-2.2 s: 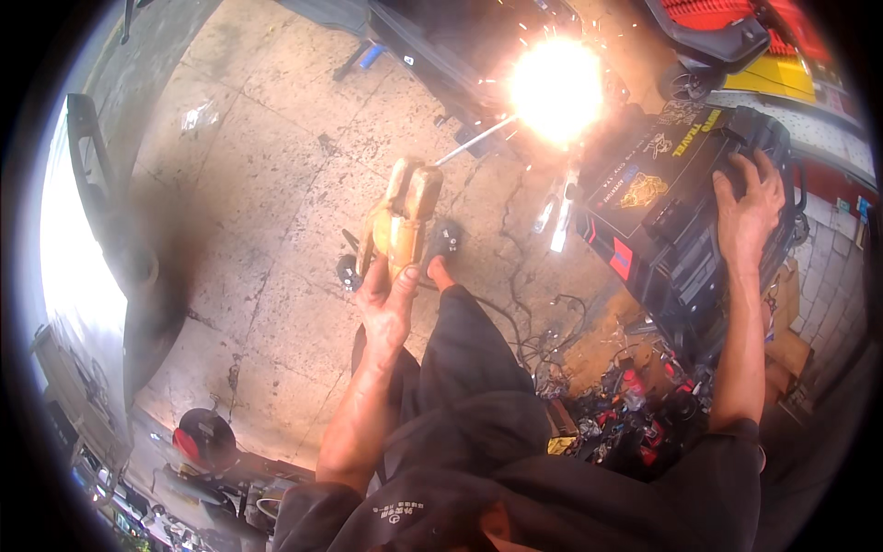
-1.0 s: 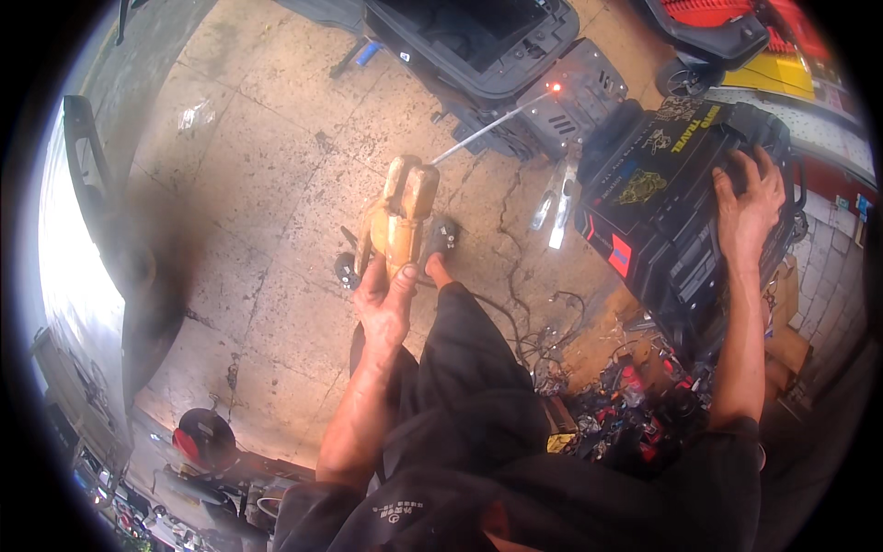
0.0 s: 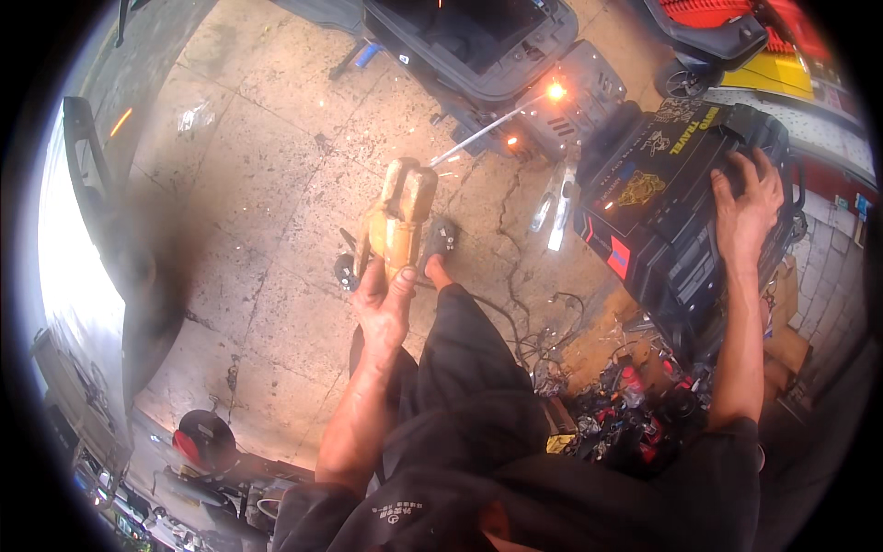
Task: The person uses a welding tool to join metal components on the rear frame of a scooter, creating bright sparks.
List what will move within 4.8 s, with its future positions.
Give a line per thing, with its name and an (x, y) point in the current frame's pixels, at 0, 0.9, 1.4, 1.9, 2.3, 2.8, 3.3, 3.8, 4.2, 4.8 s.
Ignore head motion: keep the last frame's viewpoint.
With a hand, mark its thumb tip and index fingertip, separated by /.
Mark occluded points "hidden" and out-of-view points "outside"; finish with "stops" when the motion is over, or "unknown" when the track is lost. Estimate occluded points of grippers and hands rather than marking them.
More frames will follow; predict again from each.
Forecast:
yellow welding electrode holder with rod: (402, 224) (404, 223) (385, 243) (407, 257) (420, 258) (426, 255) stops
left hand: (408, 264)/(399, 247) (411, 264)/(399, 249) (400, 282)/(395, 268) (415, 294)/(401, 269) (431, 296)/(420, 276) (435, 292)/(424, 275) stops
right hand: (723, 171)/(736, 151) (722, 173)/(734, 153) (731, 164)/(746, 145) (731, 162)/(748, 143) (723, 177)/(740, 164) (723, 178)/(739, 162) (731, 155)/(747, 134) stops

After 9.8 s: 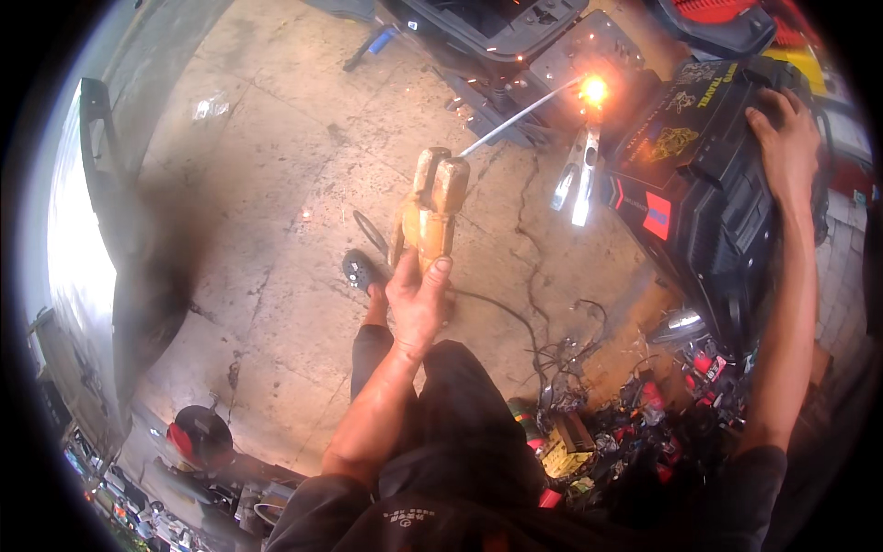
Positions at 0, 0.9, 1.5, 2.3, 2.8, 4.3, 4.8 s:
left hand: (442, 255)/(430, 237) (449, 247)/(438, 230) (455, 248)/(443, 235) (447, 246)/(436, 229) (452, 244)/(441, 235) (448, 236)/(446, 233) (455, 251)/(430, 231)

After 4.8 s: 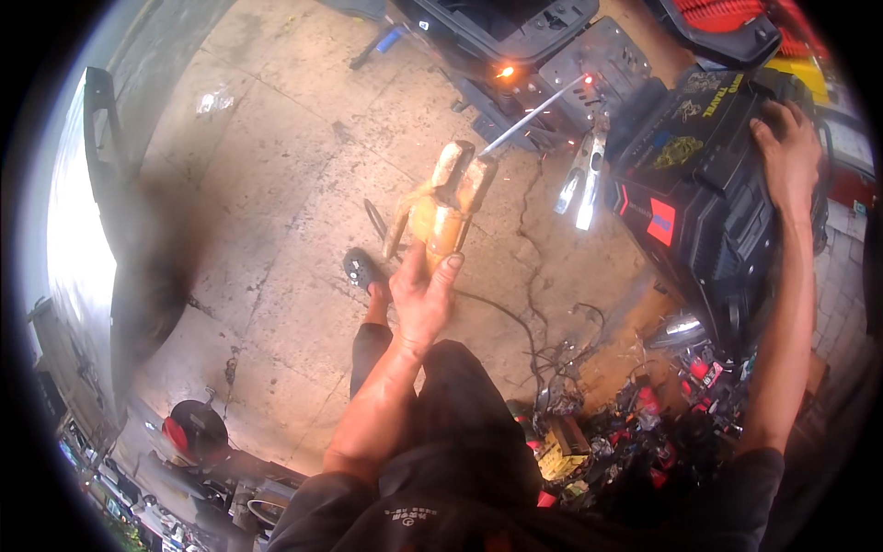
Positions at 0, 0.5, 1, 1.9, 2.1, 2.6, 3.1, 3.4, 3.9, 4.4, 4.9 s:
yellow welding electrode holder with rod: (447, 208) (453, 205) (455, 204) (452, 204) (453, 204) (456, 201) (450, 201) (455, 200) (450, 198) (409, 174) (427, 155)
left hand: (461, 251)/(436, 230) (462, 248)/(440, 225) (465, 249)/(443, 226) (459, 247)/(440, 226) (459, 247)/(439, 224) (464, 245)/(444, 223) (458, 245)/(441, 222) (462, 244)/(443, 222) (460, 245)/(440, 220) (421, 217)/(409, 199) (433, 194)/(427, 185)
right hand: (762, 118)/(772, 98) (764, 117)/(772, 99) (764, 119)/(774, 100) (762, 117)/(774, 99) (761, 118)/(773, 97) (764, 118)/(773, 101) (761, 117)/(771, 99) (761, 118)/(771, 99) (761, 120)/(770, 102) (764, 131)/(773, 112) (768, 137)/(776, 118)

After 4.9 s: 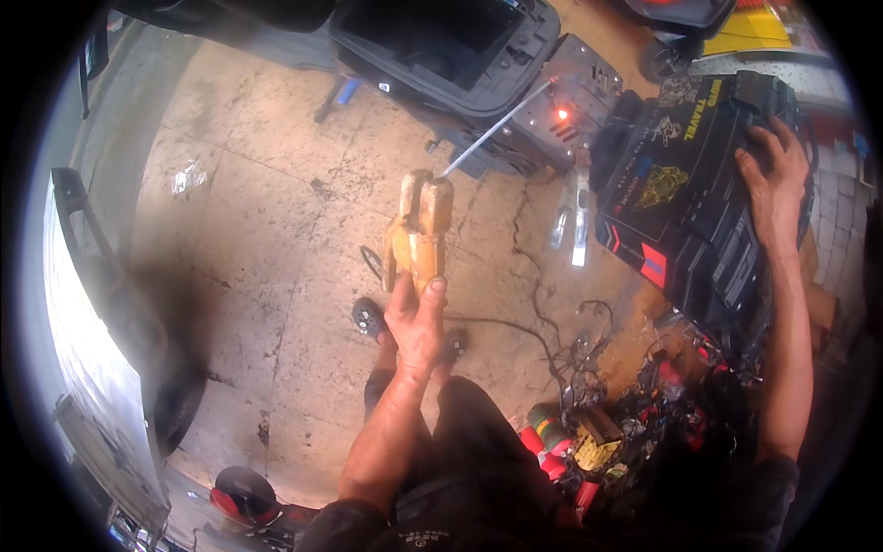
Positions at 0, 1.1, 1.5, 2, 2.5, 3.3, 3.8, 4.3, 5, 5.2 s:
yellow welding electrode holder with rod: (421, 235) (447, 231) (429, 232) (443, 227) (452, 228) (432, 230) stops
left hand: (436, 275)/(427, 261) (457, 273)/(442, 260) (446, 275)/(432, 258) (458, 266)/(441, 249) (462, 274)/(447, 257) (444, 271)/(432, 256) (451, 269)/(431, 249) (444, 271)/(428, 252) (448, 269)/(434, 255) (448, 270)/(435, 254)

